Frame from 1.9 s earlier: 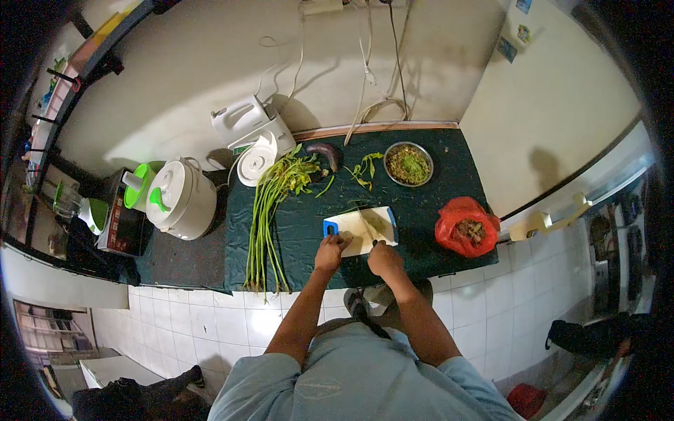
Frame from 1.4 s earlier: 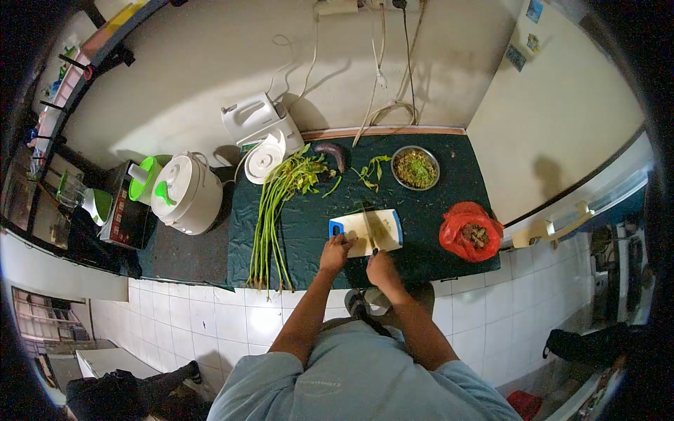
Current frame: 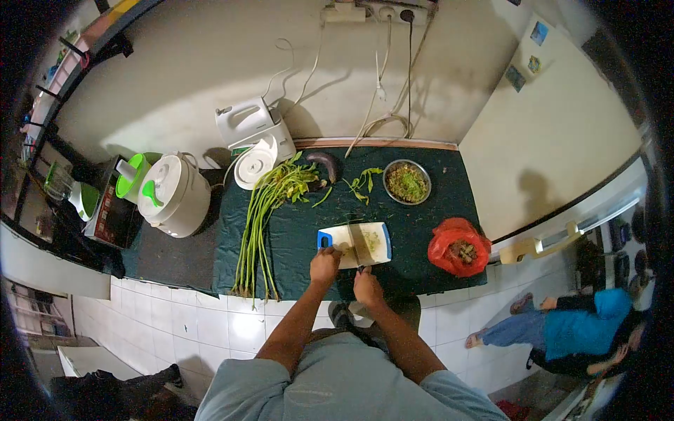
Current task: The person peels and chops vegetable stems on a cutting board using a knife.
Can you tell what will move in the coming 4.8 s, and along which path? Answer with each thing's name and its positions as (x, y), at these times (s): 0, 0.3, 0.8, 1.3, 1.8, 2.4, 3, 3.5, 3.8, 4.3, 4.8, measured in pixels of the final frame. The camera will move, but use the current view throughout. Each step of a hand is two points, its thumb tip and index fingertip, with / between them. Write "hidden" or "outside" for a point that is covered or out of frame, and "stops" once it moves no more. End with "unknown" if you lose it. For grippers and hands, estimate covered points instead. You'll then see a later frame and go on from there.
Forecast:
large kitchen knife with black handle: (354, 246) (354, 244) (352, 247) (351, 251) (347, 253) (344, 253) (341, 254) (341, 255) (356, 252) (373, 254) (366, 269)
left hand: (337, 259)/(339, 255) (335, 259)/(336, 256) (335, 257)/(334, 256) (336, 268)/(336, 261) (337, 280)/(337, 258) (332, 280)/(338, 257) (337, 280)/(336, 258) (336, 282)/(336, 257) (341, 278)/(340, 256) (348, 228)/(344, 227) (342, 216)/(342, 212)
right hand: (359, 273)/(367, 272) (357, 267)/(364, 266) (355, 272)/(363, 271) (356, 276)/(366, 275) (353, 277)/(363, 274) (347, 277)/(355, 274) (347, 278)/(354, 275) (352, 280)/(358, 274) (362, 282)/(371, 281) (377, 283)/(386, 284) (370, 298)/(383, 288)

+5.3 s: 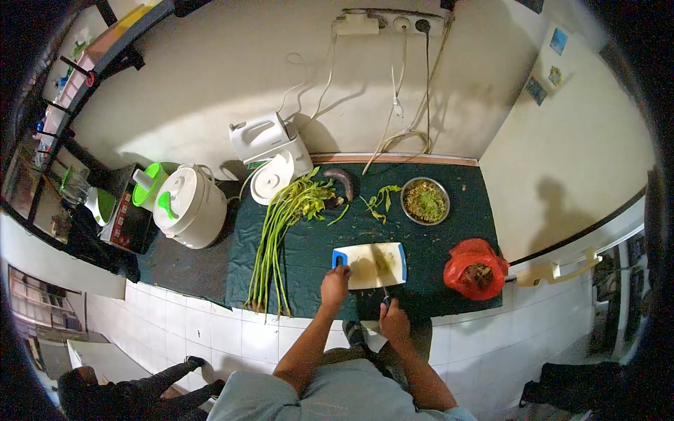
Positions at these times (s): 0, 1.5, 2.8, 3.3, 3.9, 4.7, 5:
large kitchen knife with black handle: (381, 280) (372, 264) (367, 264) (366, 263) (369, 268) (365, 263) (370, 260)
right hand: (384, 306)/(394, 304) (377, 292)/(386, 287) (369, 290)/(378, 285) (370, 292)/(380, 285) (374, 296)/(382, 294) (369, 289)/(379, 287) (375, 287)/(386, 282)

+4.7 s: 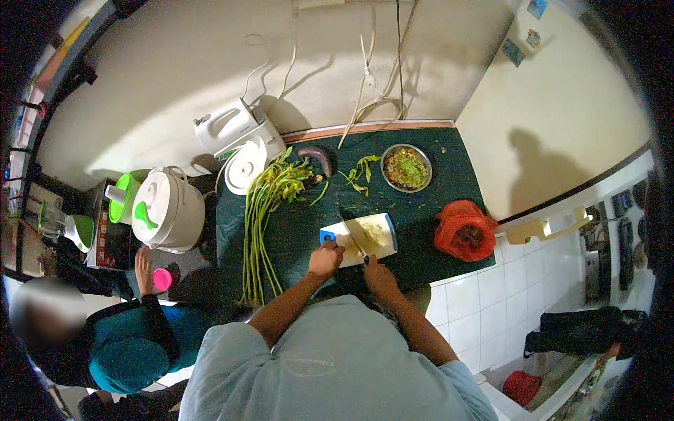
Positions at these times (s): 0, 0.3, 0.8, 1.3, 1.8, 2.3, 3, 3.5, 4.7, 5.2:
large kitchen knife with black handle: (355, 240) (359, 236) (373, 240) (370, 242) (370, 243) (372, 244) (364, 244) (364, 244) (358, 247) (357, 244)
thin green stem strip: (349, 248) (348, 243) (356, 233) (358, 230) (358, 231) (357, 237) (353, 241) stops
left hand: (340, 255)/(339, 252) (338, 250)/(338, 246) (345, 241)/(345, 236) (350, 236)/(351, 228) (349, 236)/(349, 227) (345, 242)/(347, 236) (344, 245)/(341, 243) stops
right hand: (363, 266)/(373, 262) (369, 263)/(379, 256) (377, 265)/(389, 260) (370, 264)/(381, 260) (369, 264)/(381, 258) (368, 275)/(379, 271) (358, 273)/(366, 276) (363, 271)/(373, 272) (358, 282)/(365, 279) (359, 279)/(369, 273)

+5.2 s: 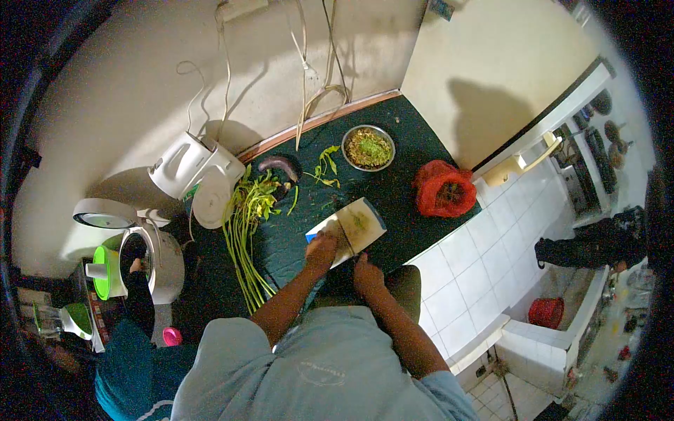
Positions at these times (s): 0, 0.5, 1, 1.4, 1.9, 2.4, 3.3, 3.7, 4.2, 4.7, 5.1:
large kitchen knife with black handle: (347, 237) (344, 235) (341, 231) (341, 236) (337, 237) (338, 240) (379, 245) (385, 261) (373, 219) (381, 163) (397, 155)
thick green vegetable stem: (294, 201) (294, 201) (294, 201) (294, 201) (294, 201) (294, 201) (294, 201) (295, 192) (318, 181) (364, 193) (371, 204)
left hand: (332, 244)/(331, 242) (334, 248)/(332, 246) (327, 263)/(327, 258) (327, 272)/(334, 257) (327, 268)/(334, 244) (321, 267)/(326, 256) (335, 233)/(353, 221) (300, 196)/(295, 193) (323, 189)/(321, 186) (356, 192)/(359, 189) (368, 205)/(369, 196)
right hand: (360, 269)/(368, 259) (357, 264)/(363, 256) (355, 263)/(363, 253) (355, 269)/(361, 258) (350, 271)/(355, 261) (352, 271)/(357, 265) (400, 275)/(404, 266) (403, 296)/(408, 289) (389, 265)/(391, 262) (401, 223)/(386, 211) (415, 232)/(384, 224)

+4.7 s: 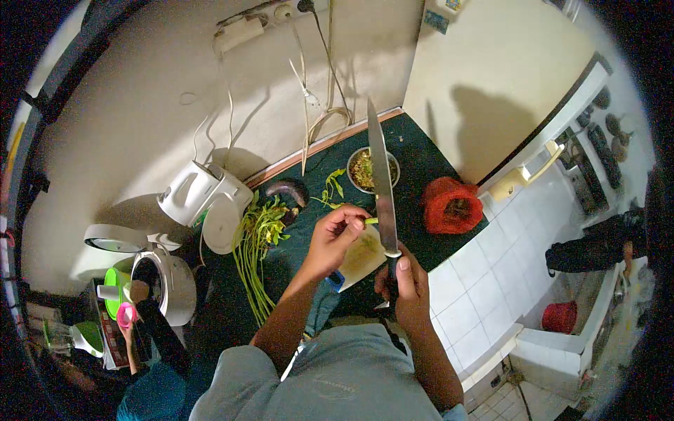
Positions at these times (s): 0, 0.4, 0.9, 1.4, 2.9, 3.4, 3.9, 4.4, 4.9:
large kitchen knife with black handle: (383, 195) (397, 189) (403, 187) (404, 189) (410, 190) (410, 195) (409, 197) (413, 195) (400, 194)
thick green vegetable stem: (369, 221) (376, 234) (385, 237) (391, 242) (395, 239) (395, 250) (393, 257) (401, 268) (388, 270)
left hand: (361, 223)/(363, 218) (371, 237)/(373, 228) (383, 243)/(379, 231) (387, 241)/(388, 233) (387, 235)/(392, 217) (385, 236)/(394, 204) (380, 239)/(393, 210) (391, 239)/(402, 219) (384, 253)/(397, 234)
right hand: (404, 255)/(390, 241) (416, 265)/(387, 255) (423, 279)/(399, 245) (423, 284)/(407, 246) (416, 292)/(412, 257) (412, 294)/(409, 260) (408, 298)/(405, 262) (409, 295)/(412, 261) (400, 288)/(407, 257)

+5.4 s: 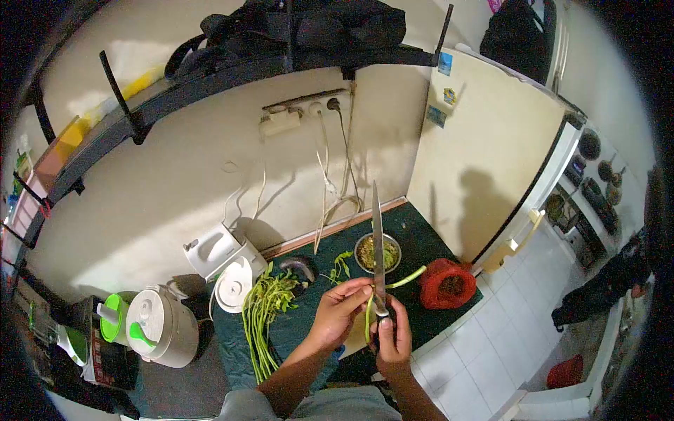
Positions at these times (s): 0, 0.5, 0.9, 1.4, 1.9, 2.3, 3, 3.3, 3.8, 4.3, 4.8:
large kitchen knife with black handle: (378, 258) (387, 308) (376, 349) (374, 346) (379, 292) (369, 258) (367, 245) (378, 285) (373, 324) (378, 319) (366, 321)
thick green vegetable stem: (372, 300) (333, 273) (316, 294) (325, 328) (350, 306) (372, 302) (363, 291) (358, 295) (383, 301) stops
left hand: (366, 290)/(372, 281) (323, 284)/(324, 278) (315, 297)/(317, 299) (318, 322)/(321, 320) (337, 297)/(345, 286) (367, 296)/(364, 272) (371, 303)/(371, 304) (361, 302)/(364, 302) (388, 317)/(388, 310) (398, 324)/(390, 314) (390, 318)/(384, 307)
right hand: (384, 319)/(386, 296) (401, 345)/(397, 340) (393, 371)/(396, 367) (388, 359)/(391, 357) (393, 332)/(396, 334) (388, 309)/(387, 308) (385, 302)/(383, 297) (406, 308)/(395, 292) (421, 335)/(408, 306) (429, 336)/(413, 309) (421, 331)/(406, 302)

